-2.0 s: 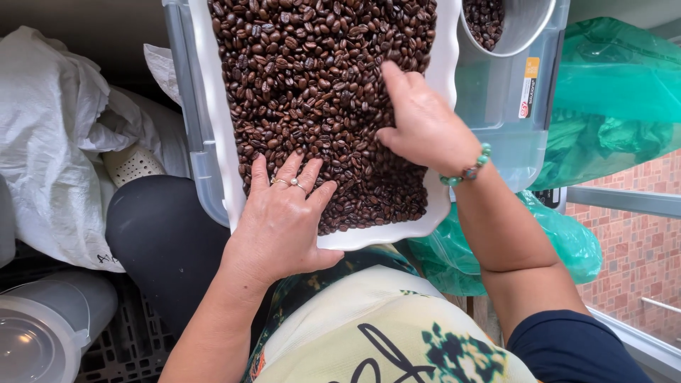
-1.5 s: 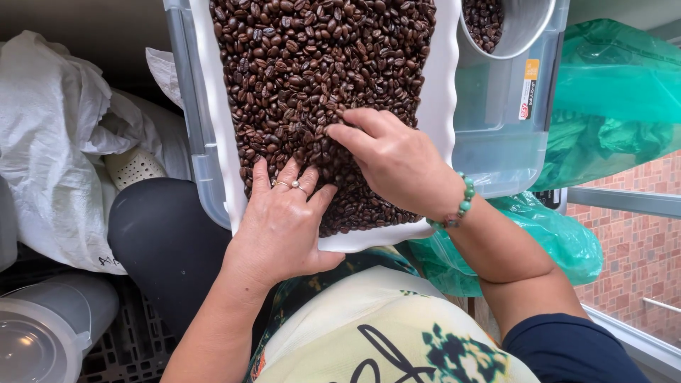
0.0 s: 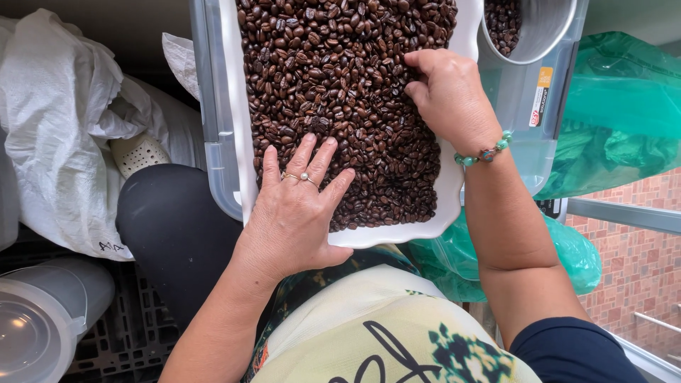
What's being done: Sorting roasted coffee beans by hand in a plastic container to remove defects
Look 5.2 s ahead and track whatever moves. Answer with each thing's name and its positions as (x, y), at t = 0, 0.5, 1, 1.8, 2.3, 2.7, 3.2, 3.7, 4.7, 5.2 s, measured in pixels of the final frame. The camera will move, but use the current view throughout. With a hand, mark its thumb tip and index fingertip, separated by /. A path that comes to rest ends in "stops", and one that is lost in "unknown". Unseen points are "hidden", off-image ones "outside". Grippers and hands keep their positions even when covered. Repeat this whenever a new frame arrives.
dark roasted coffee bean: hidden (402, 77) (512, 0) hidden hidden hidden hidden hidden hidden hidden
right hand: (413, 84)/(407, 57) (407, 79)/(401, 78) (512, 6)/(513, 33) (368, 135)/(337, 114) (402, 106)/(381, 95) (408, 76)/(391, 61) (319, 130)/(292, 120) (353, 66)/(343, 61) (527, 2)/outside (322, 77)/(291, 47)

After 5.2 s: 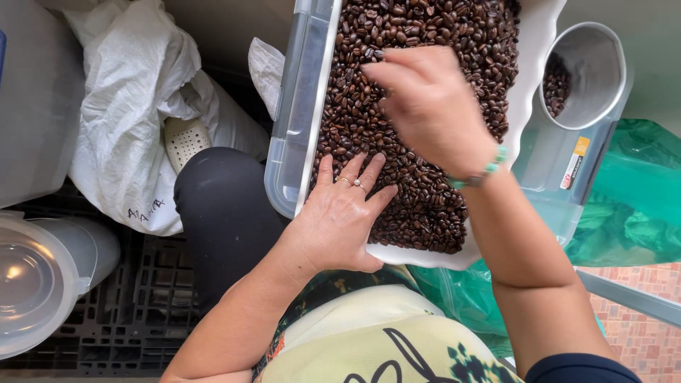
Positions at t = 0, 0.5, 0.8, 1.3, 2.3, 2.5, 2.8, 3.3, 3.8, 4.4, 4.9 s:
right hand: (391, 100)/(376, 69) (427, 116)/(417, 113) (429, 120)/(418, 103) (412, 69)/(408, 36) (438, 86)/(430, 68) (435, 100)/(424, 86) (428, 123)/(415, 111) (420, 131)/(388, 125) (451, 101)/(440, 85) (411, 86)/(405, 80) (421, 80)/(404, 76)

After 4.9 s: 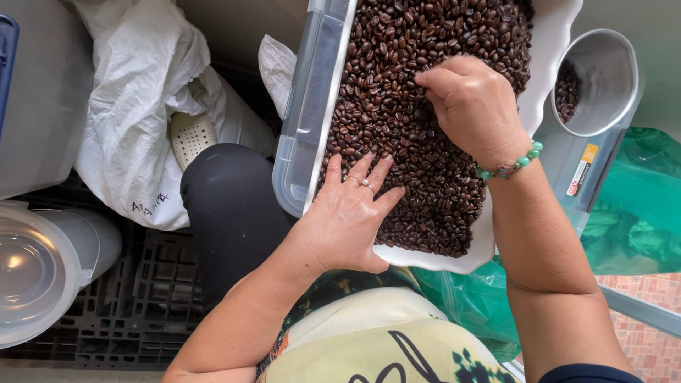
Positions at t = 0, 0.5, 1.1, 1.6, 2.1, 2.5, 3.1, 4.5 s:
left hand: (384, 266)/(401, 189) (382, 267)/(400, 191) (384, 266)/(402, 189) (382, 267)/(401, 190) (387, 268)/(401, 194) (384, 269)/(403, 190) (360, 281)/(368, 200) (397, 220)/(392, 158)
right hand: (435, 84)/(418, 80) (402, 98)/(398, 101) (435, 96)/(428, 73) (374, 68)/(369, 28) (415, 111)/(406, 88) (440, 20)/outside (327, 91)/(334, 73) (457, 113)/(441, 98)

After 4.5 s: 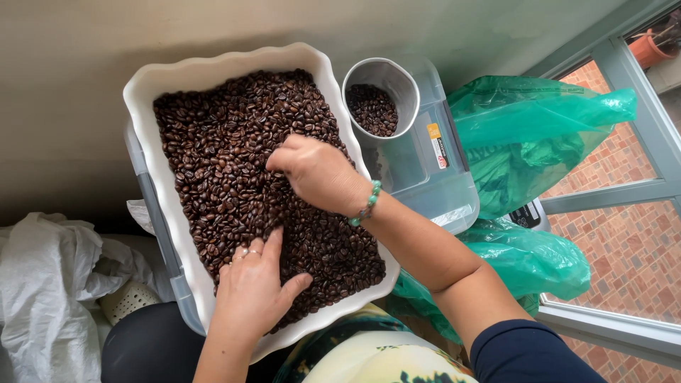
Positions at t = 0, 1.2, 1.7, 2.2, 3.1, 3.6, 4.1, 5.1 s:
handful of roasted coffee beans: hidden (289, 156) (281, 147) (274, 138) (264, 149) (258, 157) (257, 152) hidden
left hand: (307, 274)/(275, 228) (265, 154)/(270, 140) (271, 158)/(240, 138) (270, 135)/(256, 127) (245, 190)/(225, 180) (223, 164)/(237, 146) (180, 149)/(225, 129) (262, 209)/(259, 187)
right hand: (294, 168)/(272, 167) (295, 155)/(286, 132) (286, 147)/(278, 116) (282, 155)/(268, 126) (311, 207)/(311, 148) (280, 169)/(276, 127) (303, 107)/(270, 109) (311, 252)/(280, 257)

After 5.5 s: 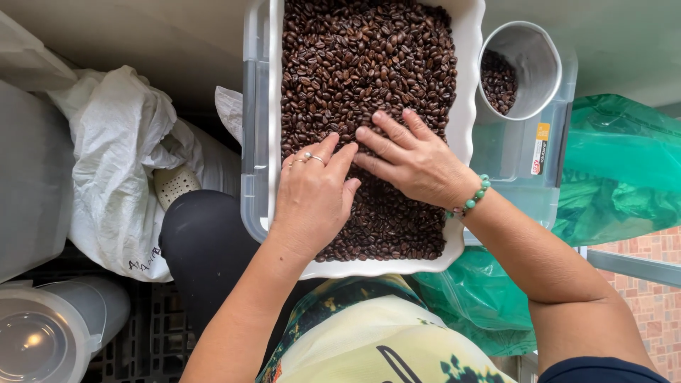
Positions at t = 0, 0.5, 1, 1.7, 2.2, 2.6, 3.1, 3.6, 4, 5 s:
left hand: (356, 181)/(353, 145) (390, 245)/(376, 194) (382, 285)/(387, 210) stops
right hand: (383, 159)/(355, 150) (386, 91)/(381, 81) (374, 94)/(370, 82) (395, 85)/(394, 86) (516, 77)/(512, 70) (522, 66)/(520, 50) (389, 30)/(375, 9) (394, 35)/(371, 44) (400, 65)/(381, 47) (384, 99)/(387, 102)

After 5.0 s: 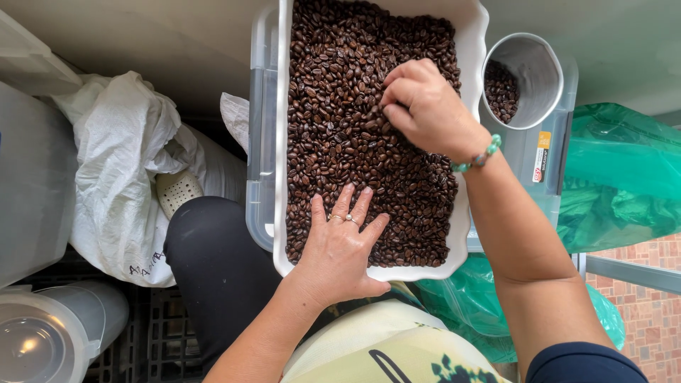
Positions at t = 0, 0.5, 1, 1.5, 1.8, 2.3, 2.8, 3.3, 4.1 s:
right hand: (387, 102)/(389, 105) (414, 128)/(414, 134) (522, 94)/(520, 87) (413, 78)/(398, 72) (409, 86)/(389, 73) (404, 96)/(385, 88) (397, 96)/(388, 92) (397, 93)/(393, 94) (542, 77)/(535, 75)

